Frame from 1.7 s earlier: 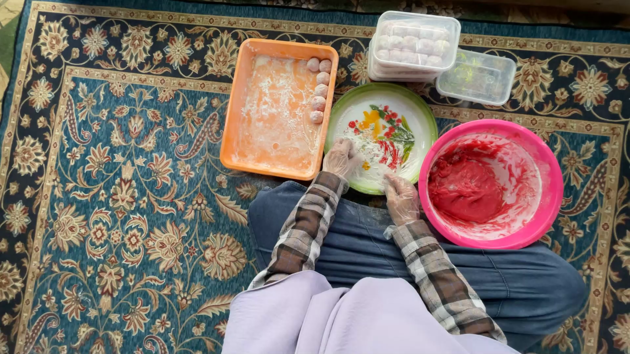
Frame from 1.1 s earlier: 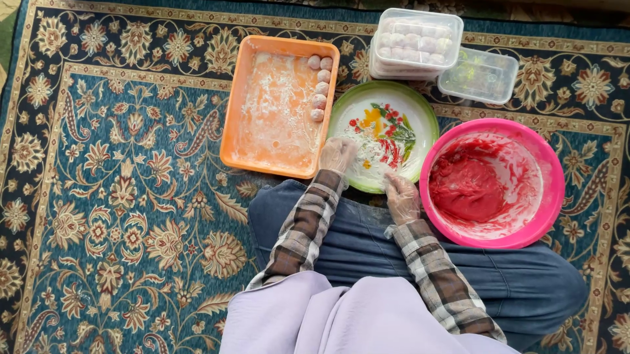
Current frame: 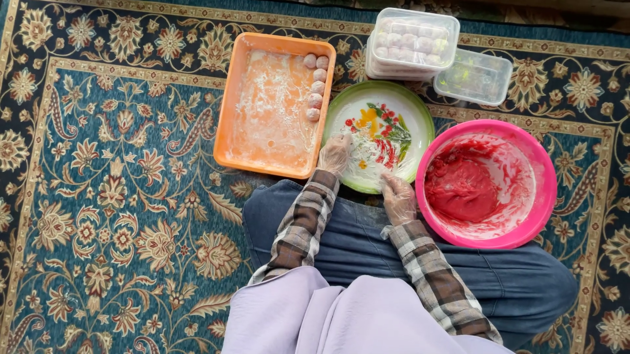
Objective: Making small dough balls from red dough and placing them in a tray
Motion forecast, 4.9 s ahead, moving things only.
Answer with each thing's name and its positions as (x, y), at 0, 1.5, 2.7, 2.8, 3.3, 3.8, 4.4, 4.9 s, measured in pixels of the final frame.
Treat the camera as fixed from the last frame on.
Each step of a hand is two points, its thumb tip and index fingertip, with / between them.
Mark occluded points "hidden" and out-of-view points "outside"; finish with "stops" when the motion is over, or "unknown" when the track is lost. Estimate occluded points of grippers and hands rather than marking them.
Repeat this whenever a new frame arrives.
left hand: (347, 144)/(347, 145) (358, 154)/(355, 152) (366, 165)/(356, 152) (361, 155)/(354, 155) (360, 155)/(356, 152) (364, 155)/(361, 154) (361, 159)/(356, 156) (364, 161)/(363, 151)

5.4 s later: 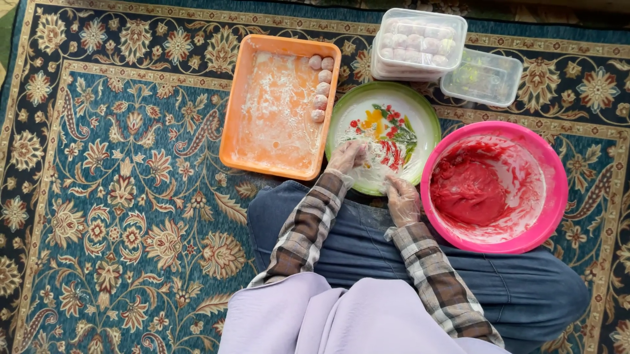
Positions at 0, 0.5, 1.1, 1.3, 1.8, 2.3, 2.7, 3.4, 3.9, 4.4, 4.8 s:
flour-coated dough ball: (360, 156) (359, 150) (360, 157) (358, 158) (342, 138) (325, 115) (306, 63) (307, 65) (313, 66) (317, 93) (317, 93)
left hand: (363, 143)/(363, 147) (363, 139)/(365, 136) (366, 166)/(361, 156) (366, 170)/(358, 156) (364, 174)/(359, 165) (342, 117)/(333, 116) (316, 69)/(309, 72) (316, 67)/(311, 69) (318, 67)/(314, 74) (320, 106)/(320, 109) (351, 202)/(348, 205)
right hand: (388, 185)/(387, 177) (388, 187)/(386, 176) (387, 185)/(386, 175) (387, 186)/(386, 177) (387, 186)/(387, 175) (391, 184)/(391, 174) (395, 181)/(394, 174) (393, 178)/(394, 172) (393, 177)/(393, 171) (389, 183)/(391, 173) (386, 205)/(391, 196)

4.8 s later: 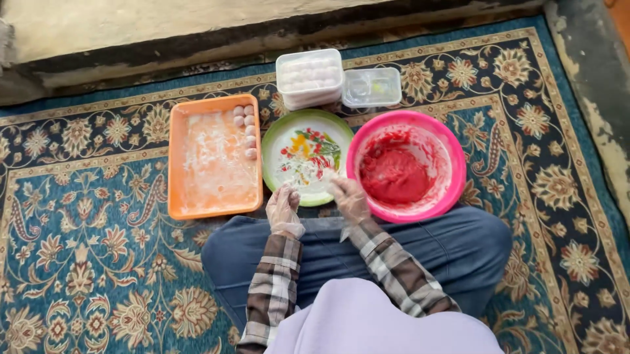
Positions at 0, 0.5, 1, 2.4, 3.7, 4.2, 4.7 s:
left hand: (290, 185)/(288, 188) (303, 194)/(302, 193) (335, 178)/(338, 175) (351, 152)/(348, 152) (373, 161)/(375, 155) (377, 160)/(379, 153) (375, 161)/(364, 170)
right hand: (322, 183)/(324, 175) (412, 176)/(415, 166) (412, 175)/(414, 162) (376, 177)/(373, 168) (385, 167)/(388, 161) (374, 180)/(373, 164) (376, 173)/(374, 167)

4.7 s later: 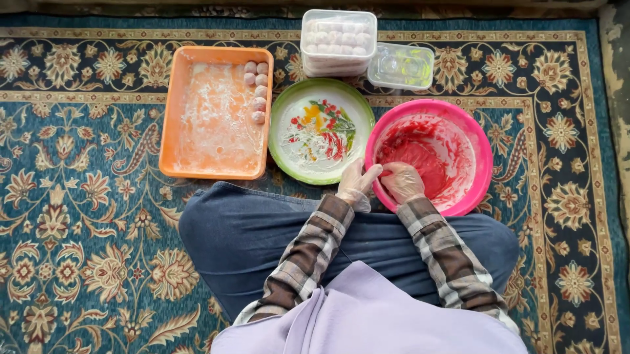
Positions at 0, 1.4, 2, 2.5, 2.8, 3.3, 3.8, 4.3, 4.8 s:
piece of red dough: (386, 174) (400, 161) (428, 144) (408, 154) (374, 158) (384, 177) (375, 180) (377, 174) (379, 176)
left hand: (382, 167)/(368, 173) (368, 165)/(364, 173) (369, 166)/(364, 173) (378, 152)/(370, 142) (391, 171)/(387, 155) (383, 187)/(387, 172) (380, 179)/(381, 178) (377, 177)/(374, 170) (374, 168)/(375, 174)
right hand: (381, 177)/(378, 169) (400, 161)/(403, 155) (427, 129)/(433, 127) (435, 152)/(421, 129) (371, 189)/(382, 157) (368, 199)/(385, 145) (369, 193)/(369, 179) (377, 174)/(380, 167) (385, 182)/(383, 160)

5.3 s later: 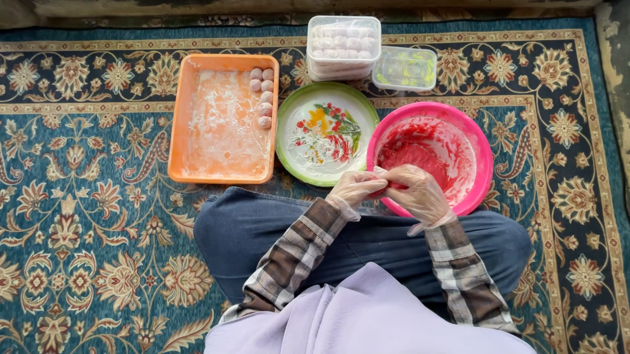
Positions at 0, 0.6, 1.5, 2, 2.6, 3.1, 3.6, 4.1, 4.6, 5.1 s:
piece of red dough: (386, 185) (386, 178) (379, 176) (358, 162) (363, 156) (335, 158) (328, 161) (329, 174) (311, 176) (269, 148)
left hand: (389, 182)/(387, 178) (389, 181)/(385, 178) (384, 176)/(380, 172) (363, 157)/(362, 154) (359, 152)/(362, 151) (336, 170)/(333, 149) (334, 165)/(328, 161) (330, 180)/(322, 177) (312, 170)/(306, 173) (273, 145)/(269, 149)
right hand: (380, 191)/(377, 177) (392, 183)/(390, 174) (403, 176)/(402, 172) (393, 188)/(387, 161) (394, 165)/(397, 155) (327, 168)/(336, 145) (333, 164)/(329, 154) (337, 171)/(339, 168) (363, 165)/(363, 159) (331, 189)/(340, 184)

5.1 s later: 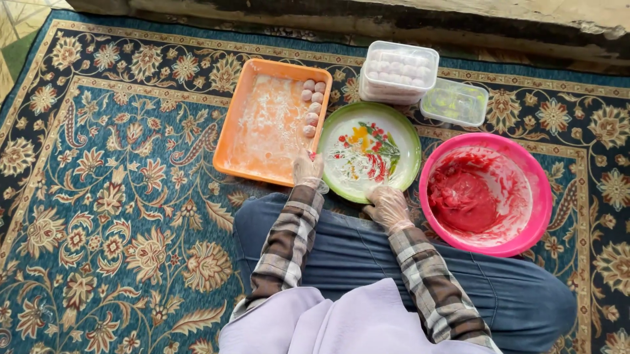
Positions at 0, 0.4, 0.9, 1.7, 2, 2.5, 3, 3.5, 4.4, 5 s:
piece of red dough: (312, 156) hidden hidden (368, 183) (366, 186) (370, 186) (372, 183) (367, 179) (371, 193) (378, 187)
orange rectangular tray: (273, 122) (280, 125) (282, 130) stops
left hand: (317, 154)/(311, 157) (325, 166)/(321, 163) (318, 172)/(317, 169) (368, 186)/(366, 181) (371, 191)/(364, 186) (366, 184)/(361, 182) (361, 181)/(357, 179) (373, 187)/(366, 176) (374, 191)/(370, 188) (367, 185)/(363, 182)
right hand: (364, 207)/(373, 203) (369, 207)/(379, 207) (375, 210)/(383, 208) (363, 193)/(368, 176) (358, 196)/(362, 186) (372, 191)/(377, 184) (383, 185)/(388, 181) (369, 200)/(378, 174) (373, 195)/(375, 185) (392, 187)/(398, 179)

